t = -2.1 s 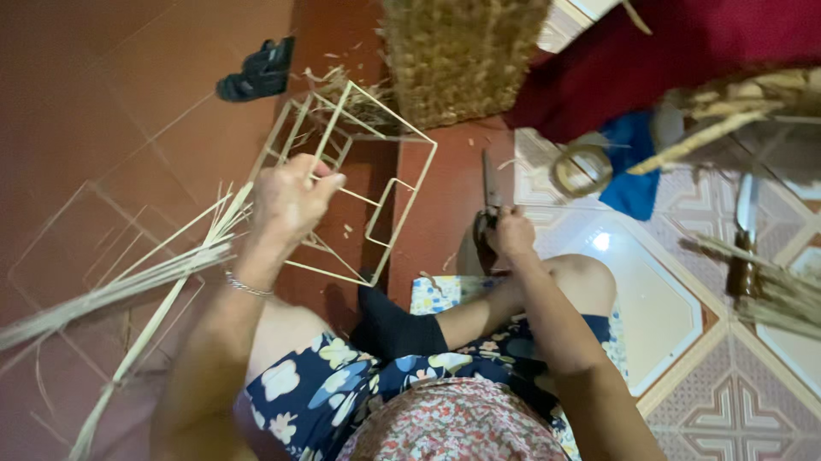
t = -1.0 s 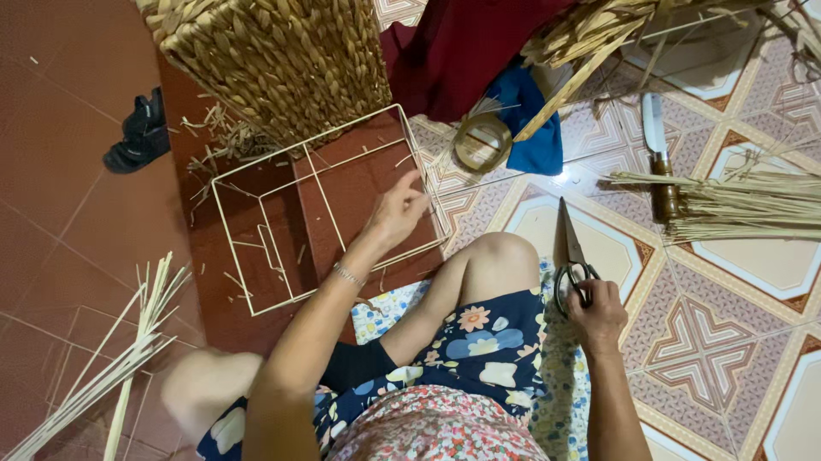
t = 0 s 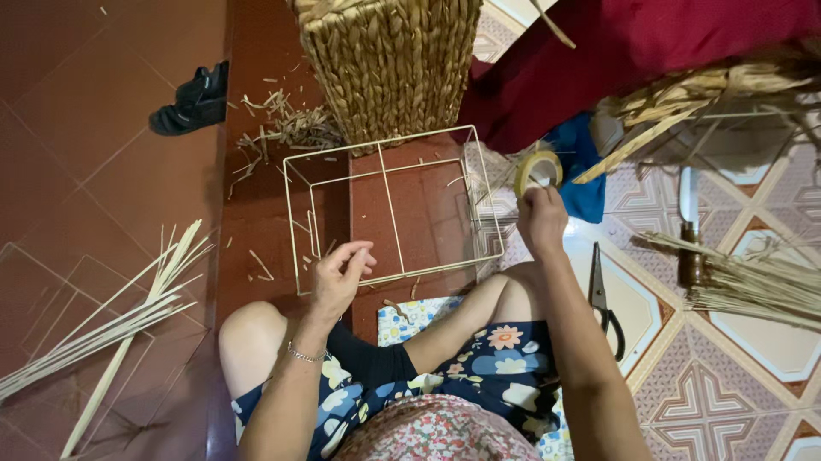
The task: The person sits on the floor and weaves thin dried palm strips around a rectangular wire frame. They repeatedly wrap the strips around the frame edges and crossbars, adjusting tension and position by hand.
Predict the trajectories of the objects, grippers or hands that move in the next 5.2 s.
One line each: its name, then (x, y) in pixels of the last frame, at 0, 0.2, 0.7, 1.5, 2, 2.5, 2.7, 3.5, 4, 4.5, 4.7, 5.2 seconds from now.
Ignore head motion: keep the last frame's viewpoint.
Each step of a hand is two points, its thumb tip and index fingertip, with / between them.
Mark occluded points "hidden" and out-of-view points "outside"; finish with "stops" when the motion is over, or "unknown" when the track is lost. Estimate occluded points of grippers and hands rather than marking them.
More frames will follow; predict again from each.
roll of yellow tape: (539, 175) (536, 205) (415, 262) (433, 309) (427, 295) (425, 285) (425, 283) (415, 277) (407, 284) (325, 298) (290, 307) (265, 292)
left hand: (364, 254)/(370, 245) (376, 257)/(382, 247) (392, 302)/(406, 284) (410, 344)/(414, 323) (427, 298)/(429, 293) (423, 285)/(423, 284) (424, 286)/(424, 283) (413, 278)/(415, 272) (410, 280)/(413, 279) (318, 291)/(322, 295) (299, 294)/(291, 297) (307, 279)/(287, 276)
right hand: (523, 200)/(528, 195) (514, 236)/(524, 229) (444, 305)/(439, 281) (474, 271)/(470, 271) (509, 244)/(511, 244) (509, 237)/(504, 237) (506, 236)/(503, 236) (508, 233)/(502, 235) (504, 232)/(501, 237) (506, 229)/(505, 234) (507, 226)/(508, 233) (511, 222)/(512, 229)

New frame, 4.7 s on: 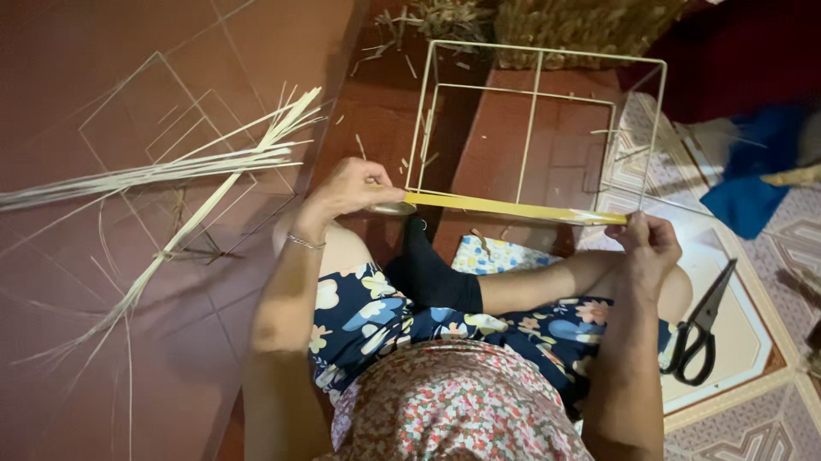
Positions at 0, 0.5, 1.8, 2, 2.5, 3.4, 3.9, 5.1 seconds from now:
rectangular wire frame: (532, 133) (532, 133) (527, 132) (528, 126) (535, 123) (539, 126) (558, 98) (531, 106)
roll of yellow tape: (389, 202) (369, 179) (367, 182) (369, 182) (377, 194) (381, 206) (386, 154) (425, 216)
left hand: (397, 195)/(385, 194) (407, 183)/(387, 172) (416, 197)/(412, 196) (423, 200)/(418, 202) (437, 207)/(430, 207) (434, 209)/(440, 202) (445, 160)/(439, 162) (490, 223)/(478, 225)
right hand: (637, 213)/(633, 220) (645, 210)/(642, 218) (608, 225)/(622, 225) (587, 225)/(600, 194) (537, 206)/(533, 196) (633, 192)/(645, 189) (625, 178)/(640, 178) (617, 123)/(661, 105)

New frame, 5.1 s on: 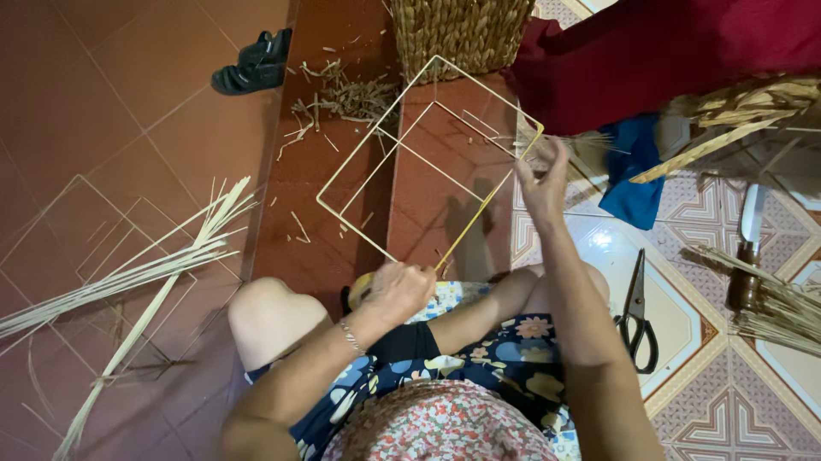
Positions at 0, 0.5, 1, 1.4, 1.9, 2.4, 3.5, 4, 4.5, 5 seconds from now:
rectangular wire frame: (434, 173) (421, 172) (438, 151) (449, 140) (447, 138) (448, 137) (447, 135) (443, 145) stops
roll of yellow tape: (368, 289) (359, 299) (409, 276) (440, 278) (444, 277) (450, 275) (432, 266) (413, 299) (418, 297) hidden
small bunch of thin straw offcuts: (554, 143) (566, 141) (599, 142) (600, 178) (577, 180) (600, 185) (681, 199) stops
left hand: (431, 281)/(421, 285) (418, 274)/(406, 284) (459, 263)/(449, 269) (487, 248)/(470, 256) (488, 249)/(470, 255) (488, 245)/(471, 251) (482, 251)/(474, 252) (476, 274)/(476, 247) (473, 276)/(475, 250) (473, 275)/(474, 255)
right hand: (518, 164)/(548, 142) (547, 181)/(548, 156) (552, 165)/(549, 161) (582, 207)/(575, 189) (565, 175)/(584, 178) (573, 204)/(576, 200) (559, 230)/(550, 228) (484, 230)/(479, 235) (490, 204)/(488, 208) (488, 208)/(489, 216)

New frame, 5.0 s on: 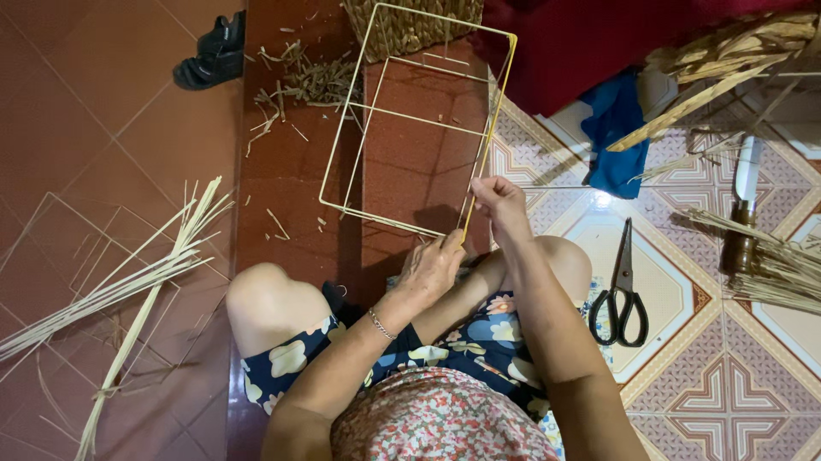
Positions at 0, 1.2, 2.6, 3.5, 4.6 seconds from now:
rectangular wire frame: (421, 123) (420, 120) (417, 115) (431, 118) (454, 119)
roll of yellow tape: hidden hidden hidden (435, 254) (392, 237)
left hand: (460, 253)/(459, 233) (463, 249)/(463, 230) (462, 249)/(463, 224) (439, 281)/(431, 265) (397, 230)/(395, 237)
right hand: (474, 180)/(477, 189) (499, 124)/(498, 125) (477, 198)/(475, 212) (487, 200)/(483, 212) (529, 218)/(535, 199)

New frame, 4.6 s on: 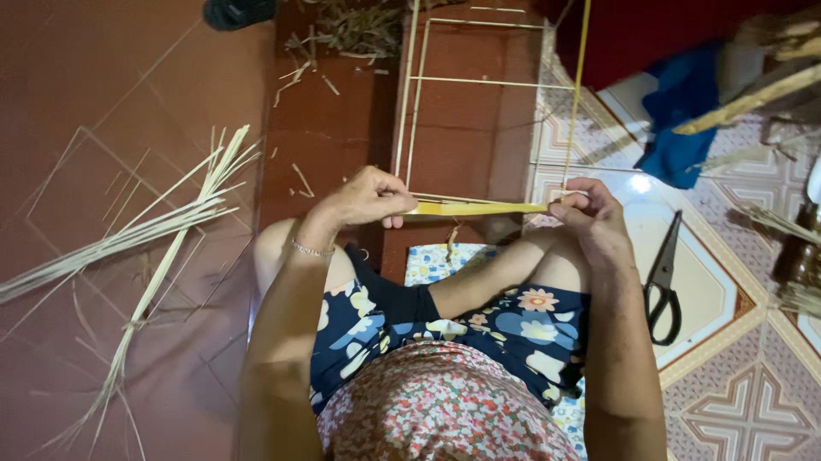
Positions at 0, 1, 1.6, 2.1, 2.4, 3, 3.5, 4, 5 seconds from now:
rectangular wire frame: (491, 90) (498, 85) (500, 91) (501, 88) (496, 82) (483, 85) (479, 83) stops
roll of yellow tape: (410, 210) (354, 183) (355, 188) (359, 184) (366, 184) (382, 202) stops
left hand: (416, 203)/(414, 210) (401, 191)/(414, 184) (423, 198)/(407, 195) (419, 194)/(409, 192) (427, 201)/(418, 198) (442, 212)/(433, 211) (448, 211)/(441, 205) (448, 215)/(436, 214) (441, 213)/(441, 211)
right hand: (557, 207)/(566, 187) (562, 208)/(568, 192) (581, 194)/(570, 177) (527, 212)/(520, 196) (550, 223)/(570, 191) (581, 186)/(593, 168) (602, 174)/(612, 161) (523, 186)/(517, 173) (528, 183)/(522, 182)

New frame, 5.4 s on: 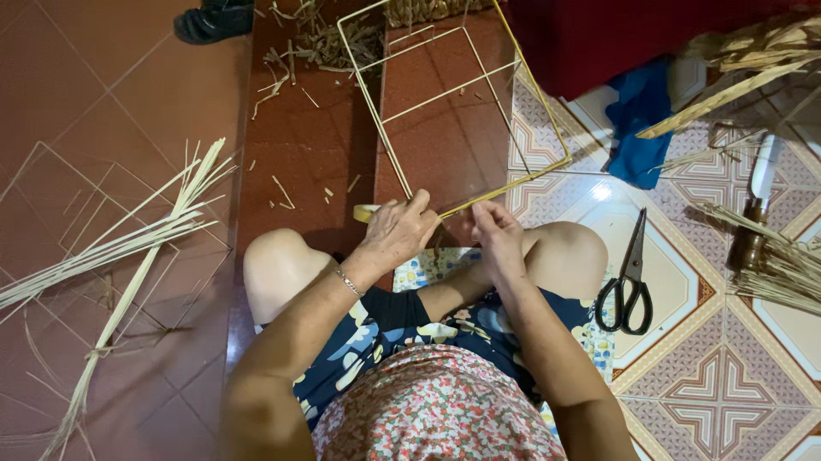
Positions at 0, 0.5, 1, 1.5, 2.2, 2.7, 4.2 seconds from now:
rectangular wire frame: (452, 96) (449, 97) (453, 95) (426, 115) (417, 123) (418, 128) (441, 111)
roll of yellow tape: (372, 214) (372, 219) (374, 216) (420, 231) (478, 255) (474, 237) (369, 198)
left hand: (438, 223)/(424, 227) (439, 222)/(433, 212) (442, 220)/(426, 225) (488, 236)/(473, 237) (477, 286)/(473, 269) (482, 258)/(477, 244) (355, 189)/(358, 195)
right hand: (478, 207)/(473, 204) (480, 203)/(471, 201) (478, 198)/(470, 209) (509, 187)/(496, 199) (529, 161)/(512, 186) (527, 164)/(510, 187) (534, 198)/(537, 184)

